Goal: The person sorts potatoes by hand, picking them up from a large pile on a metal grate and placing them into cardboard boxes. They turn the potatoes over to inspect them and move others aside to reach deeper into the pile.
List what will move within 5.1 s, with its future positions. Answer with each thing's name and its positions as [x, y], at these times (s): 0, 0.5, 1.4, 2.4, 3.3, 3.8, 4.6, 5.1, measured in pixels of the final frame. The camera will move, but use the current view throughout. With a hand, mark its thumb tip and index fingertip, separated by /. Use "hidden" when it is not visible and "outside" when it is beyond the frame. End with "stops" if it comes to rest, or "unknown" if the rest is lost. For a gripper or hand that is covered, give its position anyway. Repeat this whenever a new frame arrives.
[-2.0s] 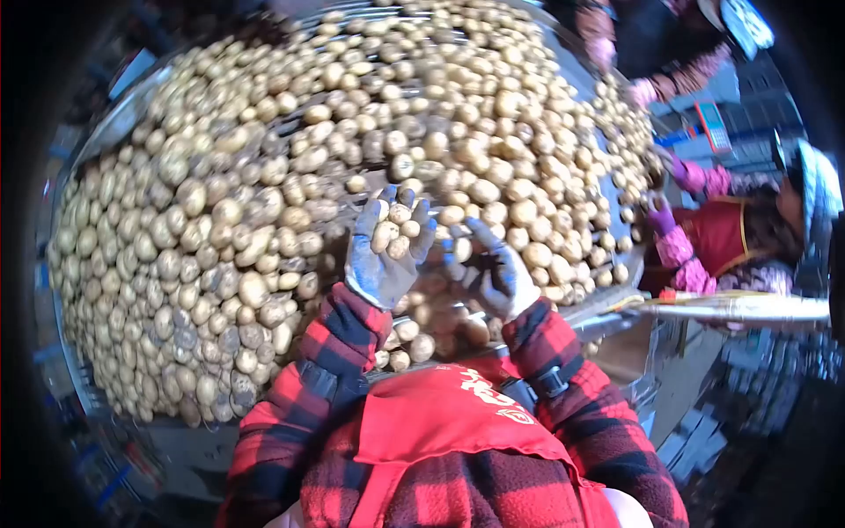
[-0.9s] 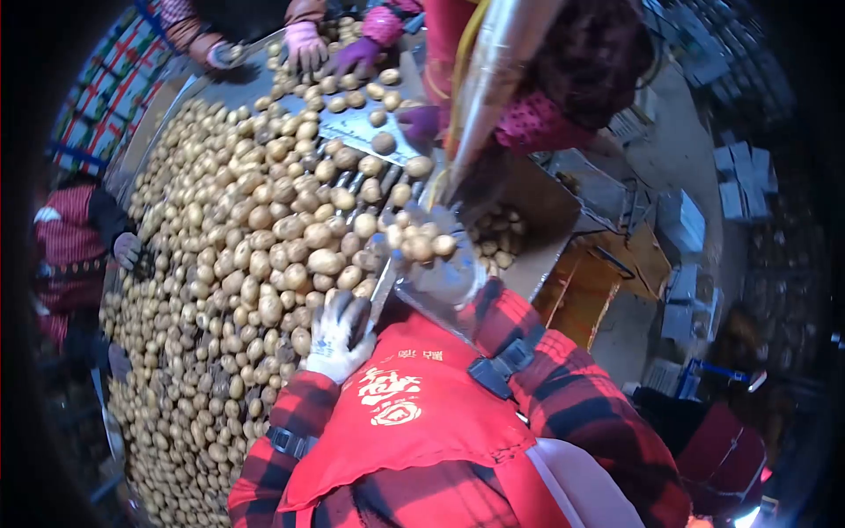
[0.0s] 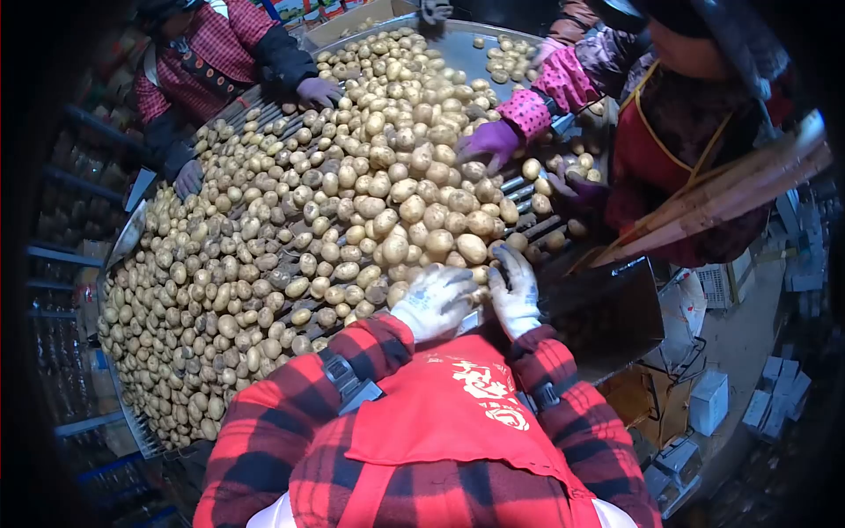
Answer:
left hand: [459, 307]/[474, 286] [394, 167]/[385, 141] [360, 228]/[358, 216] [332, 240]/[329, 230] [323, 246]/[319, 227] [309, 241]/[292, 225] [371, 135]/[367, 114] [460, 181]/[461, 171]
right hand: [493, 271]/[499, 250] [475, 268]/[488, 243] [479, 271]/[490, 245] [472, 260]/[478, 230] [322, 152]/[328, 150] [348, 222]/[338, 202] [464, 278]/[461, 251] [468, 278]/[467, 254]

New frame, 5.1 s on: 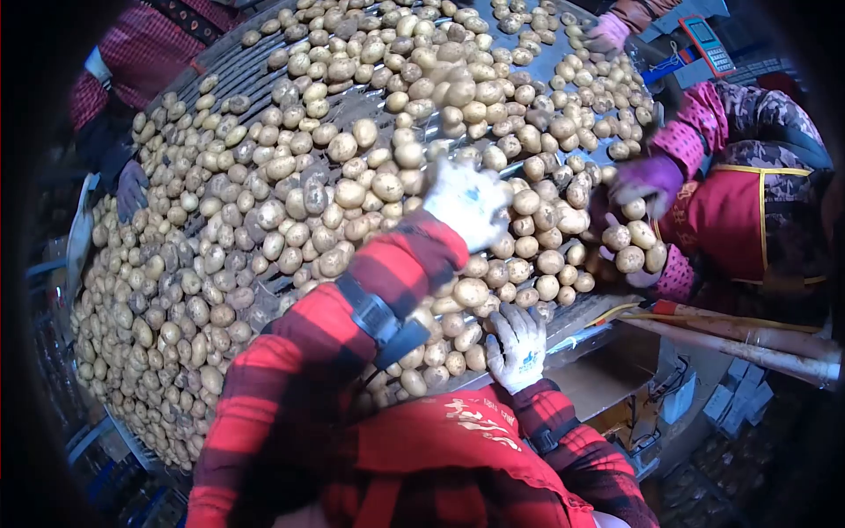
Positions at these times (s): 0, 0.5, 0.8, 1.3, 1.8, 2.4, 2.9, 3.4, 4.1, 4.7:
left hand: [498, 220]/[497, 200] [354, 334]/[349, 309] [280, 339]/[258, 324] [313, 238]/[292, 235] [405, 222]/[381, 181] [467, 299]/[461, 258] [404, 342]/[378, 295] [448, 247]/[440, 210] [383, 398]/[386, 381] [377, 411]/[383, 399]
right hand: [493, 340]/[495, 315] [492, 340]/[496, 315] [491, 339]/[494, 313] [489, 339]/[496, 310] [491, 338]/[496, 311] [488, 341]/[495, 313] [415, 343]/[401, 305] [456, 191]/[456, 135] [311, 228]/[323, 205] [335, 253]/[331, 234]

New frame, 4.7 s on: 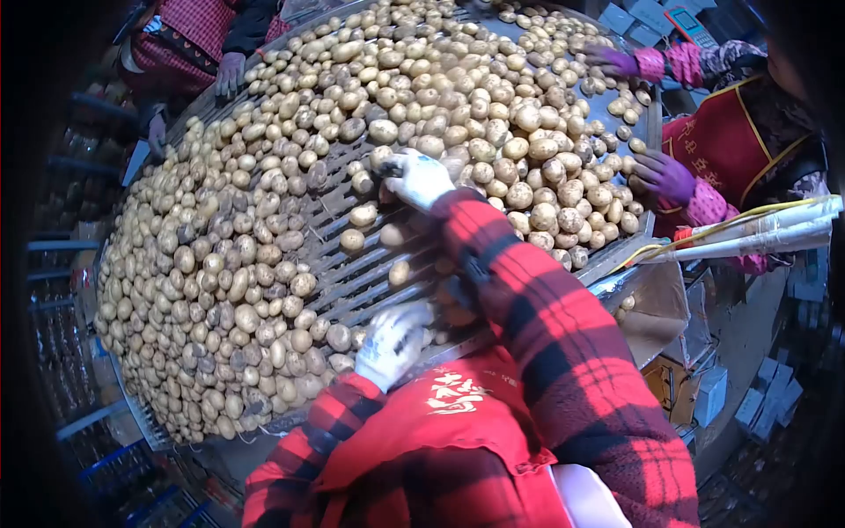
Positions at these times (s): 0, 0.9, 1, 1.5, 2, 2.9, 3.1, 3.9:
dirt-spotted potato: [383, 161] [595, 425] hidden hidden hidden hidden hidden hidden
left hand: [419, 336]/[428, 317] [467, 353]/[492, 331] [465, 357]/[490, 332] [426, 329]/[432, 305] [156, 321]/[149, 317] [380, 199]/[358, 171] [387, 289]/[381, 254] [420, 328]/[427, 308]
right hand: [389, 183]/[386, 171] [596, 425]/[599, 413] [561, 442]/[562, 432] [532, 320]/[536, 297] [447, 309]/[440, 276] [450, 295]/[444, 268] [448, 294]/[444, 269] [352, 205]/[375, 165]

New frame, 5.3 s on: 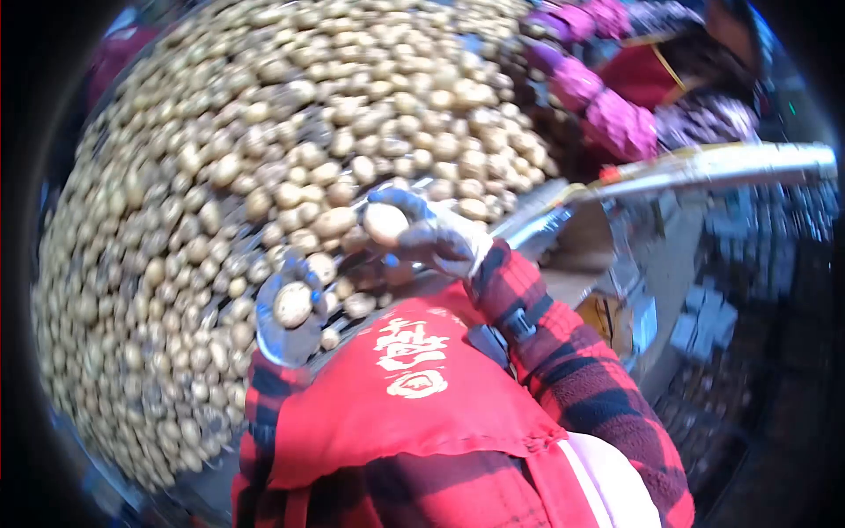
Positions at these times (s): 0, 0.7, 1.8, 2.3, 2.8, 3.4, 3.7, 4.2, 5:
pale oval potato: [384, 222] [559, 298] hidden hidden hidden hidden hidden hidden hidden
oblong yellow potato: hidden hidden hidden hidden [188, 328] [224, 354] [250, 348] [241, 351] [562, 295]
round pale potato: hidden hidden hidden hidden hidden [205, 329] [231, 322] [224, 326] [570, 276]
left hand: [278, 276]/[290, 261] [459, 287]/[458, 258] [309, 308]/[285, 275] [189, 295]/[203, 263] [183, 318]/[177, 294] [203, 349]/[204, 320] [237, 348]/[238, 324] [216, 346]/[217, 308] [582, 274]/[563, 255]
right hand: [400, 254]/[375, 204] [570, 311]/[562, 280] [264, 147]/[243, 131] [133, 213]/[130, 193] [103, 316]/[86, 319] [130, 225]/[122, 213] [90, 378]/[74, 372] [162, 284]/[153, 270] [586, 299]/[571, 279]

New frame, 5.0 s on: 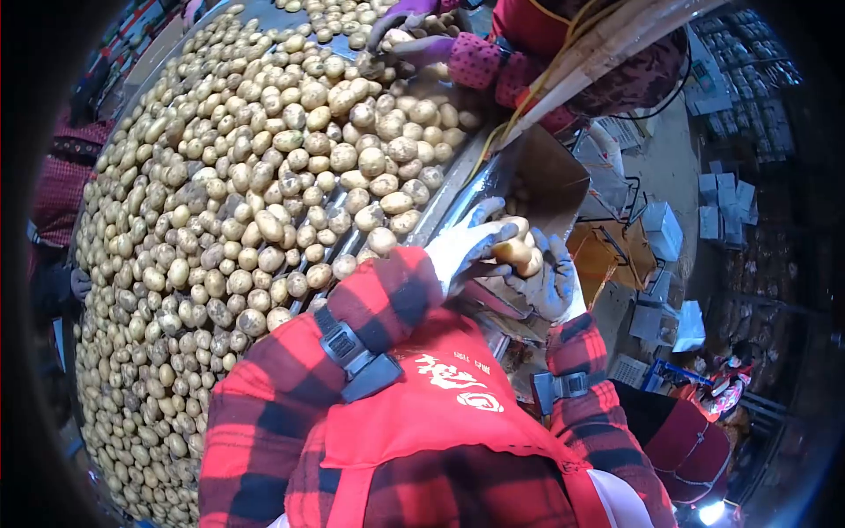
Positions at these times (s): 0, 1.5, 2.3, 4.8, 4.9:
left hand: [508, 227]/[498, 209] [215, 281]/[191, 266] [309, 245]/[306, 216] [225, 265]/[203, 248] [224, 264]/[202, 247]
right hand: [550, 245]/[527, 230] [180, 193]/[180, 177] [345, 210]/[314, 184] [155, 93]/[146, 114] [159, 110]/[147, 130]

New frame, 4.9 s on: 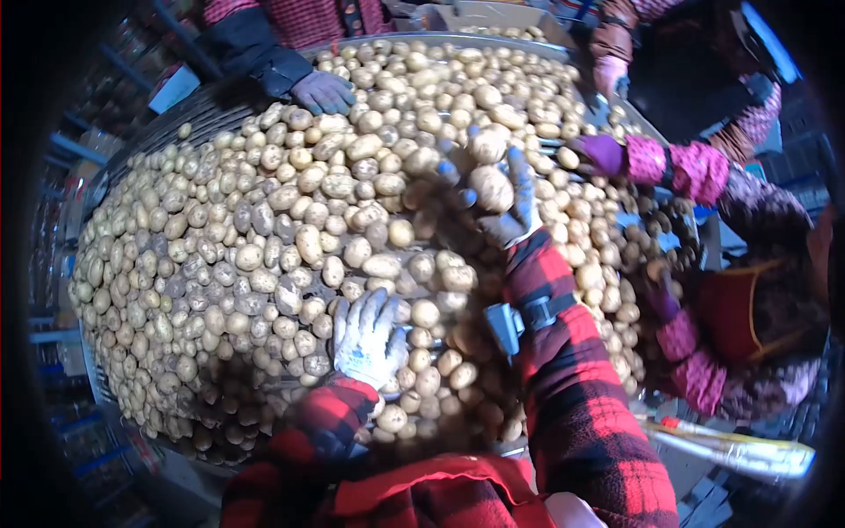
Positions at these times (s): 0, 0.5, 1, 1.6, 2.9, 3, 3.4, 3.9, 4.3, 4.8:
pair of large potatoes: [490, 172] [471, 416] [571, 520] hidden hidden hidden hidden hidden hidden hidden
small yellow potato: hidden hidden [485, 440] [539, 498] hidden hidden hidden hidden hidden hidden
left hand: [400, 336]/[395, 300] [480, 425]/[485, 402] [505, 427]/[515, 424] [546, 501]/[564, 486] [546, 319]/[554, 304] [549, 315]/[547, 302] [527, 327]/[528, 294] [508, 490]/[533, 474] [471, 468]/[493, 458] [335, 388]/[323, 362]
right hand: [507, 155]/[466, 138] [472, 442]/[465, 391] [582, 521]/[582, 506] [545, 499]/[550, 478] [515, 422]/[532, 407] [516, 421]/[533, 407] [528, 434]/[542, 418] [530, 520]/[525, 501] outside/[525, 522] [532, 411]/[547, 393]

